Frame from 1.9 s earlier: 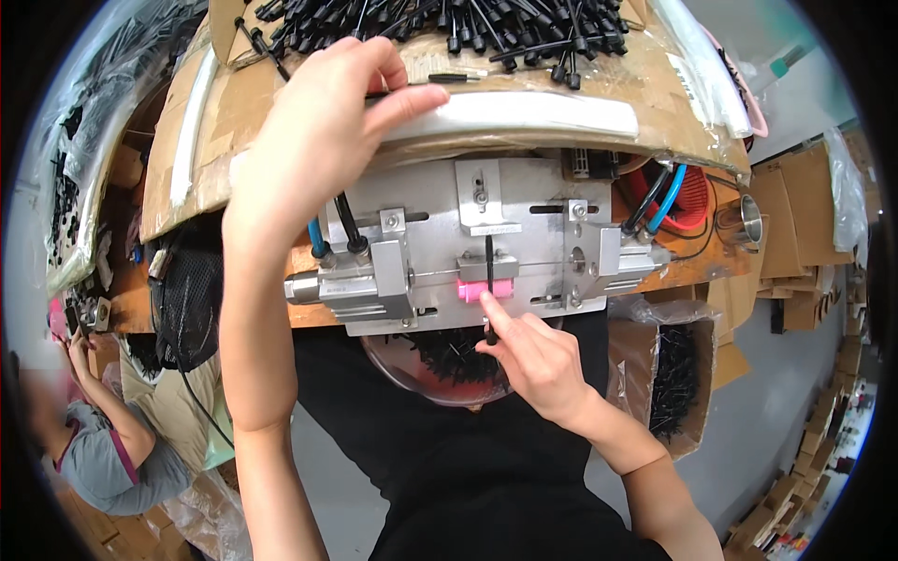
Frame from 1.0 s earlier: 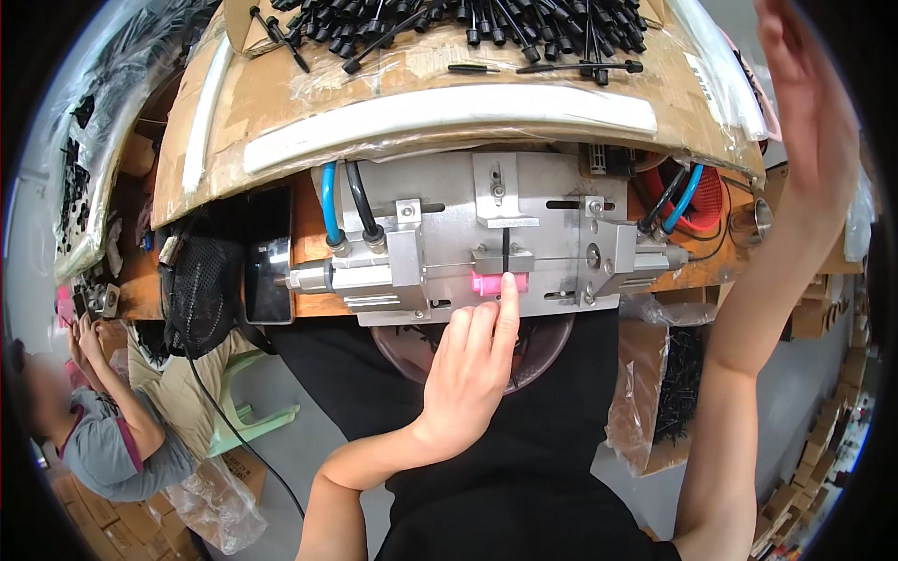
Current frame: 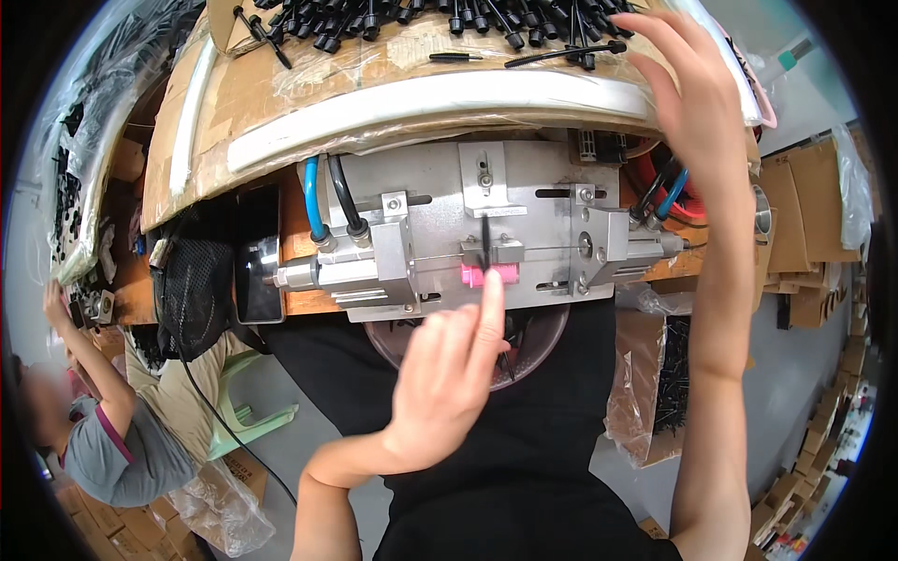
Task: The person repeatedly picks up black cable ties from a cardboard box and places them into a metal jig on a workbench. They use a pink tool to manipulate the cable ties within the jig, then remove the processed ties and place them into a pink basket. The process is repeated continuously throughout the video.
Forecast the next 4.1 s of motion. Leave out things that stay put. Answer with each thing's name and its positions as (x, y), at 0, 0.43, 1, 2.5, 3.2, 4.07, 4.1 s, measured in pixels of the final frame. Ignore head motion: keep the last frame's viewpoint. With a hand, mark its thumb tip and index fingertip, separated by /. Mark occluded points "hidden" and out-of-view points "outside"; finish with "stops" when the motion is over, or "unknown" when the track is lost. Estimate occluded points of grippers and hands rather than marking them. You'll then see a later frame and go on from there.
black cable tie: (485, 252) (492, 252) (488, 270) hidden hidden hidden hidden
black cable tie: (564, 55) (564, 55) (584, 60) (495, 268) hidden hidden hidden
black cable tie: hidden hidden hidden hidden hidden (425, 143) (435, 184)
black cable tie: hidden hidden hidden hidden hidden (688, 20) (699, 44)
left hand: (488, 338)/(494, 276) (493, 329)/(497, 265) (334, 64)/(331, 42) (388, 239)/(375, 150) outside (415, 252)/(433, 228) (423, 284)/(442, 270)
right hand: (644, 46)/(635, 25) (651, 68)/(647, 49) (606, 53)/(605, 40) (503, 324)/(504, 250) outside (719, 83)/(695, 56) (739, 109)/(708, 84)

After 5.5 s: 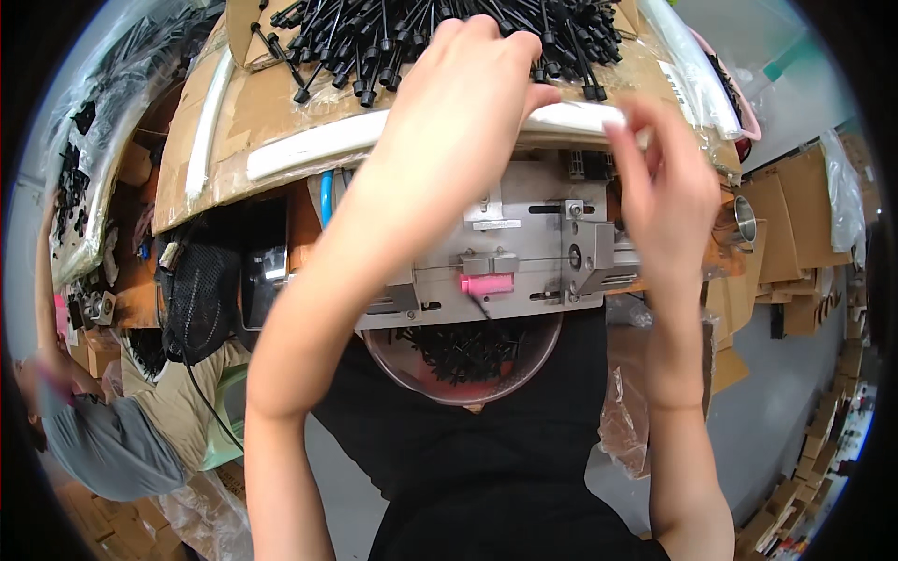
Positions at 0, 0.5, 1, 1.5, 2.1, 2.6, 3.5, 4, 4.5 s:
black cable tie: hidden (402, 148) (495, 265) hidden hidden hidden hidden hidden hidden
black cable tie: hidden hidden (673, 99) (499, 273) (490, 271) (481, 276) hidden hidden hidden
black cable tie: hidden hidden hidden (481, 266) (457, 268) (451, 293) hidden hidden hidden
black cable tie: hidden hidden hidden hidden hidden (338, 29) (485, 254) hidden hidden
black cable tie: hidden hidden hidden hidden hidden hidden (562, 301) (494, 276) hidden
black cable tie: hidden hidden hidden hidden hidden hidden (446, 83) (454, 91) (496, 266)
left hand: (543, 91)/(531, 50) (408, 247)/(420, 219) (479, 339)/(496, 277) (509, 102)/(508, 63) (473, 32)/(462, 19) (342, 45)/(341, 20) (471, 329)/(486, 258) (403, 145)/(426, 105) (480, 339)/(492, 286)
right hand: (608, 133)/(624, 99) outside (682, 184)/(672, 149) (493, 342)/(497, 292) (518, 324)/(511, 279) outside (543, 320)/(564, 269) (492, 339)/(496, 278) (532, 15)/(514, 15)

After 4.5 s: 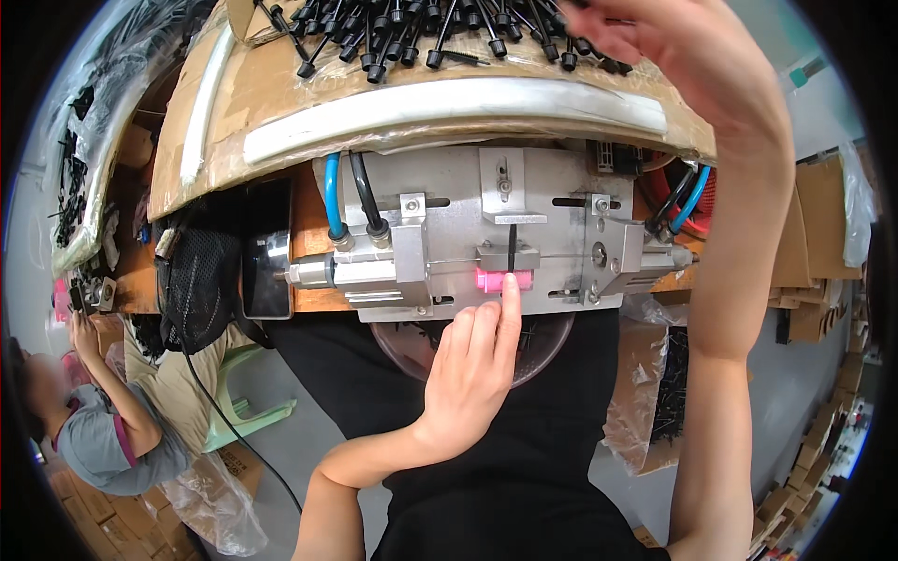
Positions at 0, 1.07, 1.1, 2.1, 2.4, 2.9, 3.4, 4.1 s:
black cable tie: hidden (449, 113) (461, 177) (506, 254) hidden hidden hidden hidden
black cable tie: hidden hidden hidden hidden (407, 47) (361, 21) (316, 64) (505, 252)
left hand: (492, 336)/(508, 281) (437, 263)/(468, 167) (451, 293)/(482, 210) (495, 326)/(510, 262) (392, 51)/(406, 26) (394, 48)/(398, 38) (339, 103)/(343, 73) (489, 335)/(511, 268)
right hand: outside (513, 341)/(524, 280) (519, 340)/(535, 279) (580, 302)/(598, 256) (518, 48)/(484, 27) unknown

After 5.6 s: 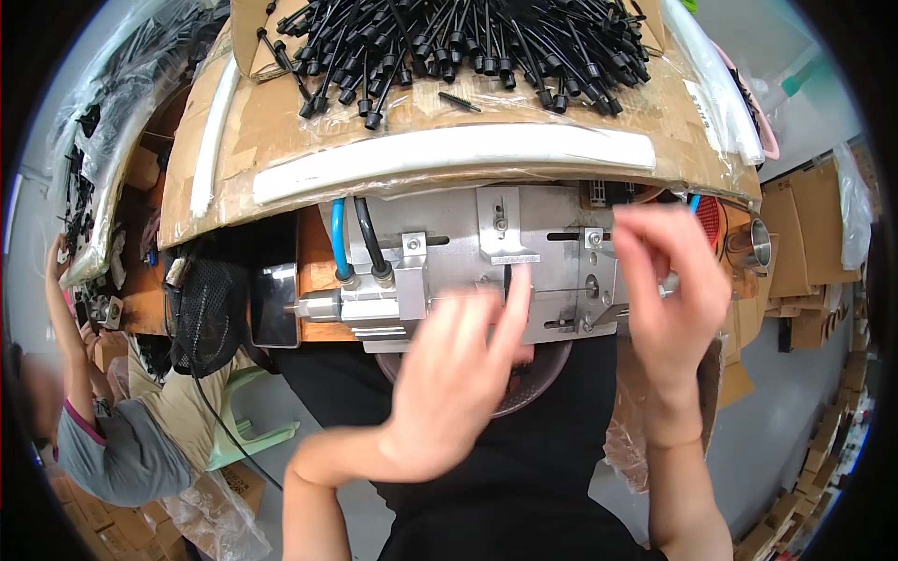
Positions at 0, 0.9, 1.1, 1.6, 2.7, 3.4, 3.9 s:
black cable tie: hidden (437, 162) (501, 294) (513, 272) hidden hidden hidden
black cable tie: hidden hidden (728, 71) (587, 342) hidden hidden hidden
black cable tie: hidden hidden hidden hidden (648, 82) (517, 306) hidden
black cable tie: hidden hidden hidden hidden (380, 108) (399, 130) (512, 288)
left hand: (513, 335)/(530, 259) (430, 276)/(443, 202) (486, 381)/(508, 322) (479, 334)/(509, 266) (495, 373)/(522, 311) (377, 226)/(393, 181) (495, 367)/(515, 309)
right hand: (614, 237)/(631, 209) (638, 29)/(616, 25) (735, 72)/(688, 43) (564, 352)/(591, 301) (656, 104)/(636, 62) (506, 361)/(513, 308) (589, 349)/(611, 300)

